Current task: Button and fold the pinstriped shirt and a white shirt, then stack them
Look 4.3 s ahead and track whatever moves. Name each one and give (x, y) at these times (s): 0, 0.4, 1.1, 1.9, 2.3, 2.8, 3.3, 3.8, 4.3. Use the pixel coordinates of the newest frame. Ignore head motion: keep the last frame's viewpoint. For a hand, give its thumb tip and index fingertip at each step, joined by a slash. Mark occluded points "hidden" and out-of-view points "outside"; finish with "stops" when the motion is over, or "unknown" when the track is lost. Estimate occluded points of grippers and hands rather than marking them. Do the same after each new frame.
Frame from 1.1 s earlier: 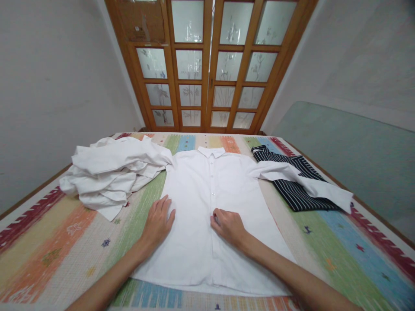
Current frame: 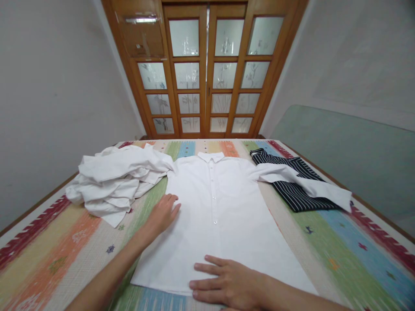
left hand: (178, 204)/(179, 202) (218, 186)/(214, 178) (212, 187)/(206, 176) (205, 171)/(200, 164) (203, 165)/(196, 159) (195, 164)/(190, 159) (188, 168)/(183, 163) (155, 165)/(153, 165) unknown
right hand: outside/(192, 299) outside/(193, 304) (214, 175)/(216, 168) (218, 165)/(218, 160) (218, 164)/(222, 159) (220, 164)/(227, 159) (225, 164)/(233, 160) stops

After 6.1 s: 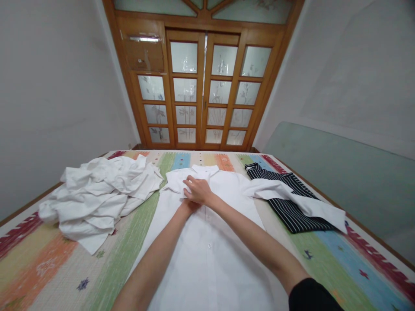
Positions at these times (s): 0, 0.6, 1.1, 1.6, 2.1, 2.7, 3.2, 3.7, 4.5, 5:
right hand: (184, 190)/(182, 184) (180, 196)/(187, 193) (197, 178)/(198, 173) (249, 175)/(252, 168) (249, 180)/(250, 170) (243, 185)/(247, 180) (246, 185)/(248, 179) (246, 184)/(250, 180) (247, 187)/(247, 182) (248, 185)/(245, 182)

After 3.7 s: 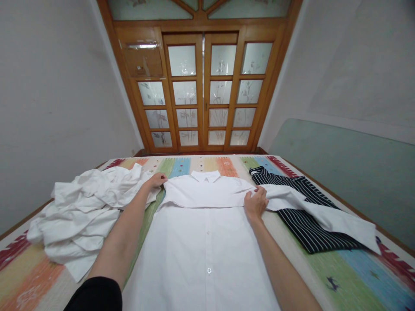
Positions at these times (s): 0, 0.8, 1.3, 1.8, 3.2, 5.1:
left hand: (168, 181)/(167, 182) (172, 182)/(166, 181) (162, 190)/(163, 187) unknown
right hand: (252, 192)/(255, 187) (253, 195)/(253, 189) (254, 194)/(250, 189) (252, 195)/(249, 192) (250, 194)/(246, 193) unknown

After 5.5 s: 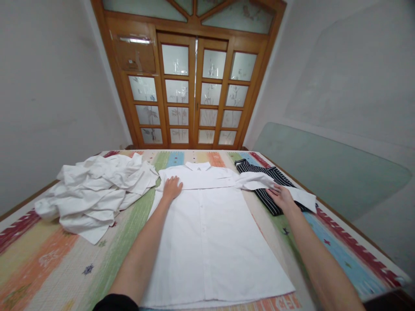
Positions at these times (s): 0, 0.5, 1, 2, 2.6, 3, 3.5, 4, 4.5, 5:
left hand: (181, 184)/(179, 179) (180, 184)/(180, 179) (180, 183)/(179, 178) (186, 179)/(190, 174) (170, 182)/(167, 179) (165, 182)/(164, 180) (164, 183)/(159, 180) (171, 184)/(171, 175) (184, 186)/(182, 180) (185, 186)/(182, 180)
right hand: (273, 187)/(275, 185) (275, 177)/(280, 170) (213, 176)/(205, 164) (199, 194)/(195, 195) (223, 171)/(220, 170) unknown

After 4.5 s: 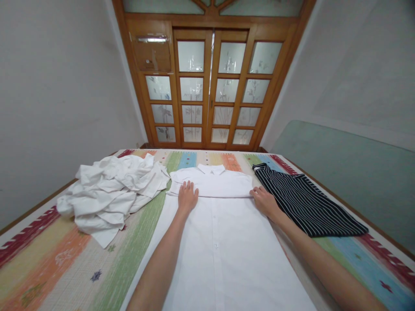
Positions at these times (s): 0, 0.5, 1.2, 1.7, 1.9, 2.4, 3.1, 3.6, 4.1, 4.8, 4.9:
left hand: (196, 190)/(193, 184) (196, 190)/(193, 184) (196, 191)/(194, 184) (196, 191)/(194, 184) (196, 191)/(194, 184) (197, 191)/(193, 183) (173, 253)/(176, 229) (165, 258)/(171, 234) (206, 206)/(206, 196) (200, 273)/(211, 244) (205, 245)/(210, 226)
right hand: (255, 196)/(250, 196) (258, 195)/(251, 194) (238, 181)/(246, 177) (234, 186)/(238, 180) (235, 184)/(242, 178) (230, 191)/(232, 184) (265, 251)/(264, 229) (266, 253)/(259, 231) (213, 205)/(213, 195) outside/(218, 272) outside/(218, 280)

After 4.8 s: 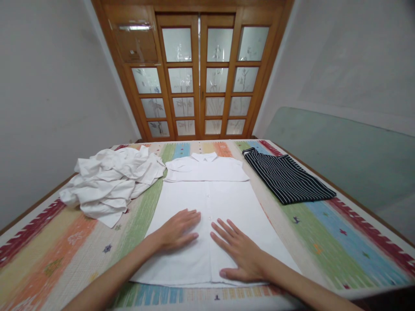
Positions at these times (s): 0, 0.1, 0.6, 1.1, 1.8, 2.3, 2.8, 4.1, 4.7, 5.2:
left hand: (196, 237)/(204, 215) (199, 217)/(203, 202) (204, 220)/(209, 204) (201, 264)/(211, 233) (191, 198)/(192, 187) (184, 208)/(185, 193) (184, 271)/(196, 237) (201, 215)/(204, 198) (173, 204)/(169, 190) (159, 197)/(151, 190)
right hand: (223, 276)/(211, 235) (224, 280)/(211, 240) (232, 303)/(209, 286) (218, 188)/(217, 180) (226, 229)/(222, 207) (237, 251)/(230, 225) (246, 256)/(233, 230) (220, 253)/(211, 221) (242, 218)/(240, 205) (253, 207)/(254, 201)

